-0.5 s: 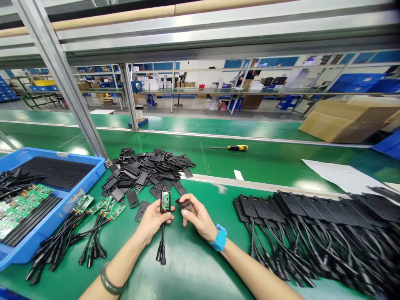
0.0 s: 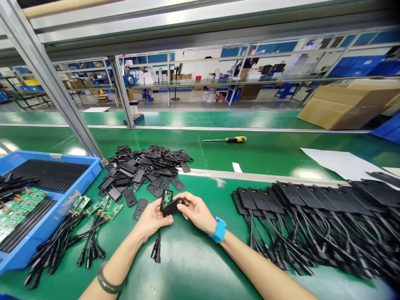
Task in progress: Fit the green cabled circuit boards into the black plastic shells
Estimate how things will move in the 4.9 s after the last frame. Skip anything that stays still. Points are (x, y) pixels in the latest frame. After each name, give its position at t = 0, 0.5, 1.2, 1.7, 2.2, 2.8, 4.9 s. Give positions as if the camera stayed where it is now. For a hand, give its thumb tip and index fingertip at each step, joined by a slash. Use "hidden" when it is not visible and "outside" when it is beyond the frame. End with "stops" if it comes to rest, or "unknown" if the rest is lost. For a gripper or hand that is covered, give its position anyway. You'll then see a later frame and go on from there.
green cabled circuit board in black shell: (167, 199) (170, 206) (168, 213) (193, 193) (274, 188) hidden hidden
flat black plastic cover: (173, 207) (172, 205) (169, 210) (193, 192) (274, 187) hidden hidden
green circuit board with black cables: (114, 210) (114, 210) (114, 210) (114, 210) (114, 210) (111, 217) (161, 204)
left hand: (177, 220)/(174, 203) (180, 221)/(178, 208) (178, 232)/(179, 208) (176, 223)/(172, 199) (177, 221)/(178, 205) (99, 229)/(105, 219) (159, 209)/(156, 193)

